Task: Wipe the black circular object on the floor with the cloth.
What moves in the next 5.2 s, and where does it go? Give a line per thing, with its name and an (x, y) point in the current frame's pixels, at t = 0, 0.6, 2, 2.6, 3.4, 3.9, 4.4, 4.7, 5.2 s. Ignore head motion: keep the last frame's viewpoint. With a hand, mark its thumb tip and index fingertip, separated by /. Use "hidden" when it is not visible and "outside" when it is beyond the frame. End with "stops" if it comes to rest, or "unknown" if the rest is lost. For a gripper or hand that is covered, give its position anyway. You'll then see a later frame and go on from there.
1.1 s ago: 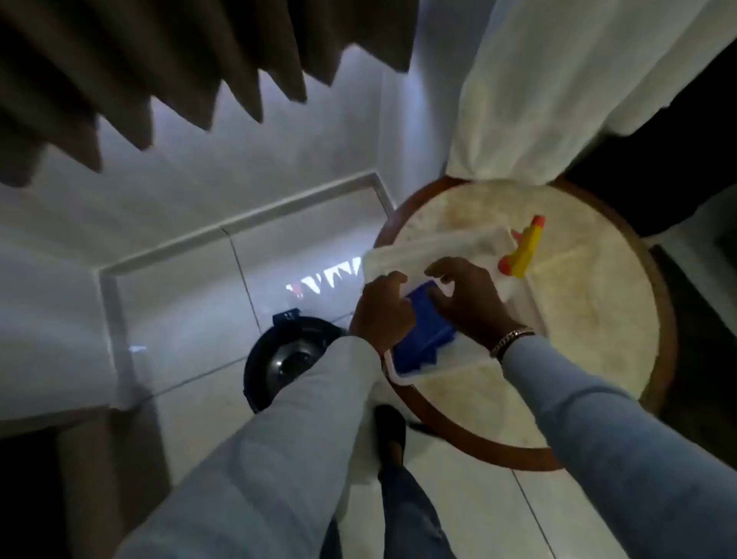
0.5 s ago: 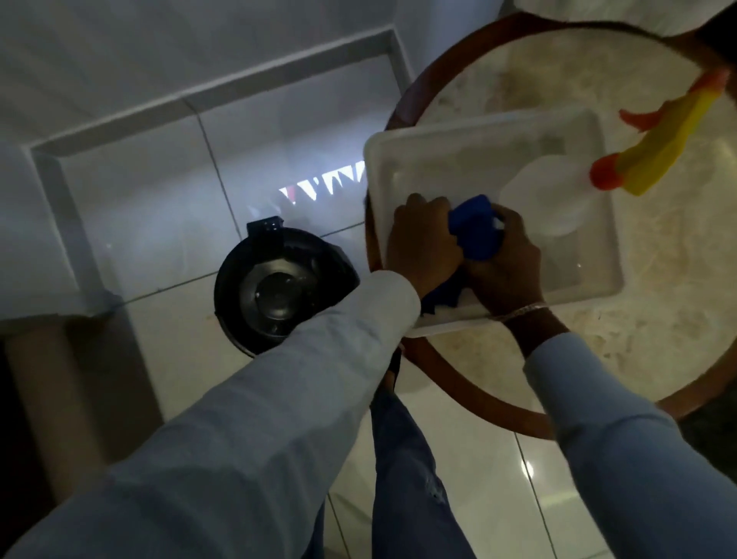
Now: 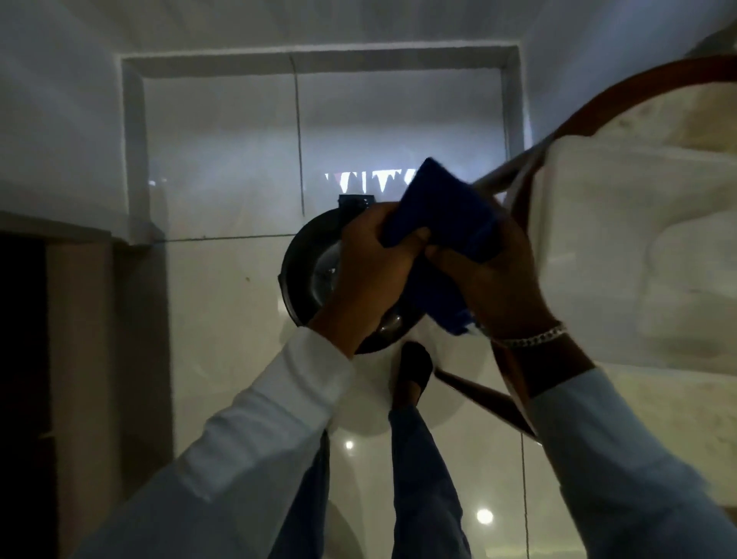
blue cloth: (443, 236) (356, 257) (378, 262) (377, 278) (342, 293) (361, 299) (361, 298) (367, 269) (400, 315)
left hand: (426, 227)/(418, 204) (328, 320)/(317, 235) (334, 320)/(326, 235) (332, 320)/(325, 235) (330, 320)/(316, 237) (329, 321)/(318, 238) (330, 322)/(320, 238) (332, 321)/(321, 238) (335, 320)/(310, 243)
right hand: (434, 244)/(453, 199) (344, 282)/(350, 253) (361, 264)/(378, 237) (373, 284)/(388, 263) (334, 308)/(340, 277) (352, 315)/(353, 287) (348, 316)/(349, 287) (349, 266)/(361, 239) (402, 346)/(387, 309)

